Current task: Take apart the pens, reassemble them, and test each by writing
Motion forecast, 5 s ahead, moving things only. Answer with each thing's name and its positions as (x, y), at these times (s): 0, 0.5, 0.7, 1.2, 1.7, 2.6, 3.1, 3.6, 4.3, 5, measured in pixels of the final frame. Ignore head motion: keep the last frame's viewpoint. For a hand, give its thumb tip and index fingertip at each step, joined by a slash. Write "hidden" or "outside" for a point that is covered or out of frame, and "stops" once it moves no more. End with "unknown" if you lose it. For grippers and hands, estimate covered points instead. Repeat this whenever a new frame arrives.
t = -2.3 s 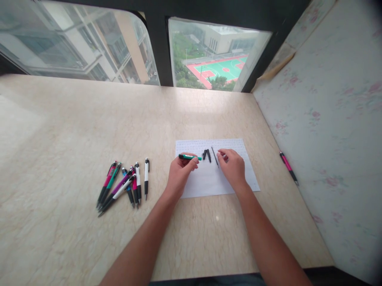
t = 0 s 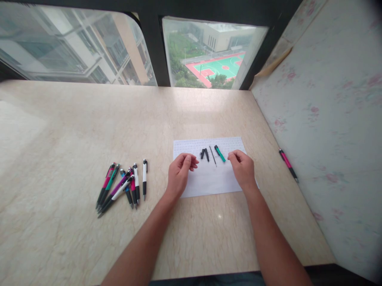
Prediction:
green pen barrel: (220, 153) (220, 153) (220, 153) (220, 148) (192, 158) (190, 157) (190, 156) (193, 159) (195, 159) (190, 156)
left hand: (190, 157)/(195, 161) (188, 160)/(190, 168) (189, 158)/(191, 168) (191, 156)/(193, 160) (195, 158)/(197, 159) (192, 156)/(194, 158) (191, 155)/(193, 158) (194, 157)/(197, 159) (196, 158)/(198, 160) (190, 155)/(192, 157)
right hand: (230, 154)/(229, 162) (234, 156)/(234, 163) (234, 156)/(234, 162) (224, 158)/(224, 158) (222, 157)/(214, 154) (220, 158)/(216, 156) (218, 158)/(215, 158) (207, 166)/(205, 165) (209, 165)/(208, 165) (215, 163)/(216, 167)

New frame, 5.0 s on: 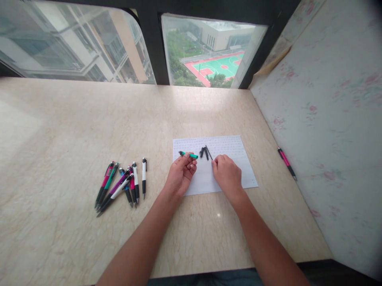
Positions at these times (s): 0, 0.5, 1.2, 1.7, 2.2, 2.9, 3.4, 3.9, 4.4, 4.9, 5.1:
green pen barrel: (189, 155) (189, 155) (177, 150) (176, 150) (186, 153) (174, 150) (177, 151) (180, 152) (180, 152) (181, 151) (184, 153)
thin ink refill: (209, 154) (211, 155) (199, 155) (201, 156) (203, 160) (187, 147) (192, 150) (195, 152) (196, 152) (196, 153) (199, 154)
left hand: (190, 153)/(191, 156) (190, 153)/(192, 156) (179, 150)/(180, 150) (179, 149)/(180, 151) (190, 154)/(191, 153) (173, 150)/(175, 150) (177, 150)/(178, 151) (180, 151)/(181, 152) (181, 151)/(182, 152) (182, 151)/(183, 152) (186, 152)/(187, 153)
right hand: (214, 162)/(215, 165) (217, 163)/(217, 165) (212, 161)/(208, 160) (214, 161)/(210, 161) (211, 161)/(209, 155) (214, 158)/(210, 151) (209, 157)/(207, 151) (214, 154)/(215, 154) (214, 155)/(215, 154) (211, 157)/(213, 156) (209, 158)/(212, 156)

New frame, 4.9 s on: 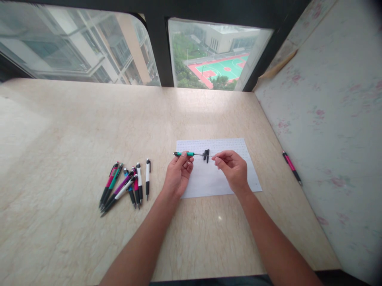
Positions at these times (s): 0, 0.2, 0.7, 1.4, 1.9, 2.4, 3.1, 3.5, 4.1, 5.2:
green pen barrel: (185, 153) (188, 155) (188, 155) (185, 154) (185, 154) (178, 151) (184, 153) (190, 156) stops
black inner pen tube: (208, 156) (208, 156) (208, 156) (208, 156) (214, 155) (216, 152) (212, 155) (208, 158) stops
left hand: (186, 153)/(188, 154) (190, 154)/(191, 155) (190, 154)/(192, 155) (187, 153)/(188, 154) (187, 153)/(188, 154) (180, 150)/(181, 152) (186, 153)/(187, 154) (193, 156)/(193, 155) (195, 156)/(194, 156) (199, 158)/(197, 157)
right hand: (216, 159)/(218, 158) (214, 160)/(216, 158) (211, 162)/(210, 152) (208, 163)/(210, 152) (218, 158)/(216, 158) (223, 154)/(222, 153) (219, 157)/(218, 156) (215, 159)/(214, 158) (214, 159)/(213, 160) (217, 158)/(213, 163)

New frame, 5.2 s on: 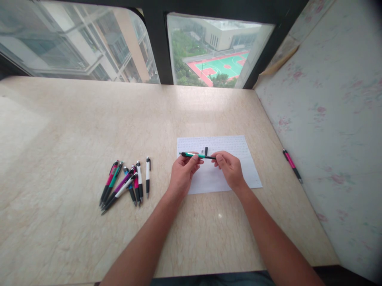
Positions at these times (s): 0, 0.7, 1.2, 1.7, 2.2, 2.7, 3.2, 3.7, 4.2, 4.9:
green pen barrel: (192, 155) (192, 155) (191, 155) (193, 156) (183, 151) (181, 151) (182, 152) (184, 152) (185, 153) (188, 154)
black inner pen tube: (209, 157) (210, 157) (208, 157) (210, 159) (199, 150) (198, 150) (199, 151) (201, 151) (202, 152) (202, 155)
black rubber grip sleeve: (206, 151) (206, 151) (206, 151) (206, 151) (206, 151) (211, 151) (217, 150) (215, 152) (214, 153) (210, 154)
left hand: (198, 156)/(197, 155) (198, 155)/(197, 155) (197, 155)/(197, 155) (199, 156)/(198, 156) (187, 151)/(186, 152) (185, 150)/(184, 152) (185, 150)/(185, 152) (188, 152)/(188, 153) (188, 151)/(188, 153) (193, 154)/(193, 155)
right hand: (217, 156)/(213, 161) (217, 156)/(215, 163) (214, 158)/(214, 162) (215, 157)/(215, 166) (212, 158)/(208, 149) (214, 156)/(212, 149) (226, 152)/(220, 150) (224, 153)/(217, 151) (223, 153)/(216, 151) (219, 154)/(211, 154)

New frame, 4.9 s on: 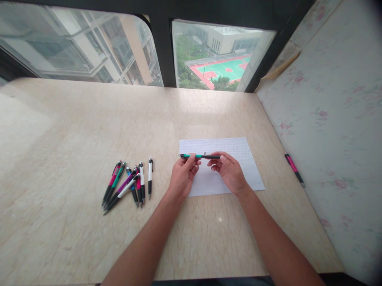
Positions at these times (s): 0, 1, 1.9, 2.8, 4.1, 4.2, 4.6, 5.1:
green pen barrel: (191, 156) (184, 153) (187, 154) (196, 158) (222, 149) (241, 143) (243, 150) (242, 151)
black rubber grip sleeve: (213, 156) (201, 152) (203, 154) (214, 160) (219, 162) (229, 156) (232, 158) (230, 159)
small metal pen tip: (205, 153) (207, 158) (218, 154) (221, 161) (217, 168) (223, 162) stops
left hand: (195, 155)/(195, 157) (188, 152)/(187, 154) (191, 153)/(190, 154) (202, 158)/(200, 157) (204, 160)/(202, 161) (200, 157)/(198, 159) (193, 159)/(193, 159) (194, 160)/(194, 161)
right hand: (221, 157)/(213, 157) (207, 159)/(206, 152) (220, 156)/(219, 154) (223, 155)/(220, 154) (219, 159)/(219, 158) (232, 152)/(233, 147) (235, 156)/(252, 142) (235, 156)/(254, 141)

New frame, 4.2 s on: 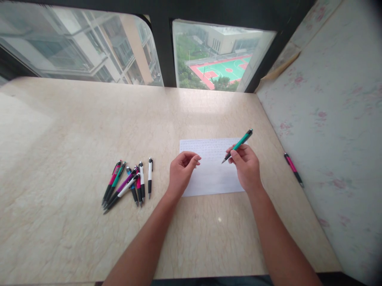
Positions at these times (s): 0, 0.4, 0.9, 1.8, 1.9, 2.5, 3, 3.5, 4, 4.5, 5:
green pen barrel: (241, 143) (243, 150) (242, 150) (243, 150) (243, 150) (257, 164) (245, 163) (241, 163) (241, 163) (243, 162) (249, 162)
black rubber grip sleeve: (229, 156) (231, 158) (230, 159) (231, 159) (231, 159) (236, 160) (228, 161) (226, 160) (227, 160) (228, 160) (232, 159)
left hand: (199, 157)/(198, 159) (193, 159)/(193, 159) stops
right hand: (232, 152)/(233, 147) (235, 156)/(252, 142) (235, 156)/(254, 141) (235, 156)/(253, 142) (235, 156)/(254, 142) (238, 153)/(244, 161) (227, 155)/(228, 164) (226, 155)/(227, 164) (226, 154)/(228, 165) (227, 155)/(229, 164) (232, 153)/(231, 162)

